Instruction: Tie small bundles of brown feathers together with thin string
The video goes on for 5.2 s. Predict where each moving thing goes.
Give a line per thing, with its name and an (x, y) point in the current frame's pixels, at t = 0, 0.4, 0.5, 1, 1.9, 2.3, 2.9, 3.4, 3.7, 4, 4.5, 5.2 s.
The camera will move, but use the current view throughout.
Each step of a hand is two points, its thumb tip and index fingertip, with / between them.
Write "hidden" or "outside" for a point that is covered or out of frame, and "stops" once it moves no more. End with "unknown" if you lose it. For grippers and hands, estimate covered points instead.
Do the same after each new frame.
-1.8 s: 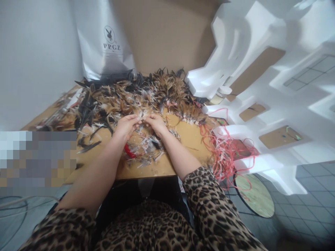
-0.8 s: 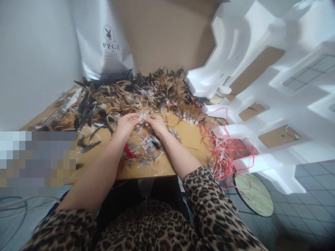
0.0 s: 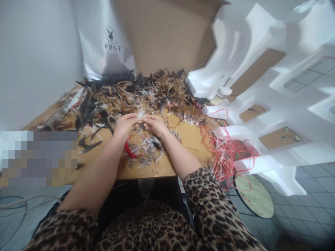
right hand: (142, 119)/(144, 119) (143, 119)/(144, 119) (143, 120)/(144, 119) (143, 119)/(144, 119) (143, 118)/(146, 120) (144, 117)/(146, 121) (143, 119)/(145, 121) (144, 118)/(146, 121) (144, 118)/(146, 120) (149, 115)/(150, 116) (146, 115)/(147, 118) (145, 115)/(147, 118)

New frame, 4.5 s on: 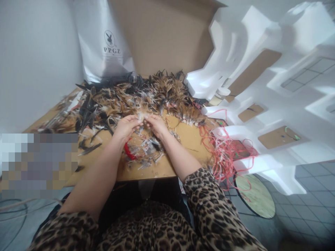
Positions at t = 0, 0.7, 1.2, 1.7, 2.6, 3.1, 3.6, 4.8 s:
small bundle of brown feathers: (141, 114) (140, 114) (141, 115) (143, 114) (144, 116) (144, 117) (143, 117) (115, 111)
left hand: (143, 122)/(140, 119) (142, 122)/(139, 119) (143, 121)/(137, 117) (144, 123)/(136, 117) (145, 124)/(144, 124) (145, 125)/(143, 126) (146, 127)/(144, 129) (119, 115)/(119, 114)
right hand: (145, 117)/(146, 120) (144, 117)/(146, 120) (143, 118)/(144, 121) (143, 119)/(145, 121) (143, 119)/(146, 121) (143, 121)/(146, 123) (142, 121)/(146, 123) (138, 112)/(138, 111)

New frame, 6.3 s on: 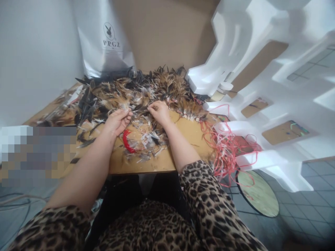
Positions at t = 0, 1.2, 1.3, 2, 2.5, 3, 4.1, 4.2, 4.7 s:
small bundle of brown feathers: (126, 106) (129, 109) (128, 109) (132, 108) (129, 108) (132, 108) (128, 109) (128, 109) (127, 106)
left hand: (129, 111)/(130, 110) (134, 116)/(134, 115) (132, 115)/(133, 113) (137, 116)/(138, 116) (133, 114)/(134, 114) (136, 116)/(137, 118) (130, 114)/(132, 113) stops
right hand: (150, 108)/(149, 108) (145, 107)/(142, 107) (145, 106)/(143, 104) (137, 111)/(137, 113) (137, 108)/(139, 111) (135, 112)/(137, 114) (141, 111)/(140, 111) (140, 111)/(139, 112) (142, 106)/(142, 110)

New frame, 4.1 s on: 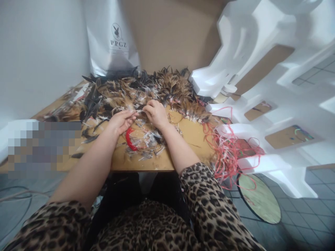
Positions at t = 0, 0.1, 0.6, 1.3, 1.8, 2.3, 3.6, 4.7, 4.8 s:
left hand: (134, 112)/(135, 111) (134, 113)/(136, 112) (136, 111)/(137, 111) (138, 114)/(139, 114) (140, 116)/(140, 118) (137, 113)/(137, 113) stops
right hand: (145, 109)/(144, 110) (144, 110)/(143, 110) (146, 105)/(146, 108) (140, 108)/(143, 112) (139, 111)/(141, 114) (156, 107)/(154, 108) (141, 111)/(138, 111) (139, 108)/(143, 112) (141, 108)/(145, 112)

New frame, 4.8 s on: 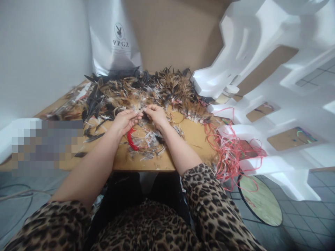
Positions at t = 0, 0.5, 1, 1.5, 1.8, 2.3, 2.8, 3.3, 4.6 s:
small bundle of brown feathers: (137, 105) (139, 107) (131, 104) (132, 103) (135, 104) (138, 106) (133, 104) (137, 105) (129, 103)
left hand: (139, 113)/(139, 113) (141, 115)/(141, 116) (136, 110)/(135, 111) (136, 110)/(135, 110) (139, 112)/(138, 112) (141, 114)/(141, 116) (136, 111)/(136, 112) (139, 112)/(140, 113) (133, 109)/(133, 110)
right hand: (143, 108)/(146, 111) (141, 109)/(144, 112) (150, 112)/(151, 113) (147, 114)/(147, 114) (146, 119)/(146, 119) (148, 114)/(148, 115) (151, 106)/(151, 106) (141, 108)/(145, 113) (151, 113)/(150, 112)

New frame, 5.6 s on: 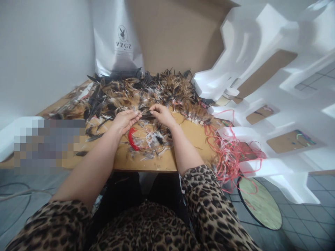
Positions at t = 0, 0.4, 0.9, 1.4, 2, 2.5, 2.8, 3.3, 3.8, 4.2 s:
black feather: (145, 109) (140, 99) (147, 105) (150, 106) (152, 107) (149, 103) (148, 103) (148, 103) stops
left hand: (139, 113)/(138, 112) (131, 109)/(130, 107) (135, 111)/(135, 108) (141, 113)/(141, 113) (141, 113)/(142, 114) (143, 114)/(142, 115) (140, 114)/(141, 114) (142, 115)/(142, 115) stops
right hand: (151, 113)/(150, 112) (148, 108)/(149, 110) (140, 109)/(141, 112) (145, 107)/(147, 113) (143, 109)/(144, 113) (142, 110)/(147, 115) (141, 111)/(146, 115) (143, 110)/(147, 115) (142, 111)/(145, 113) (141, 111)/(144, 113)

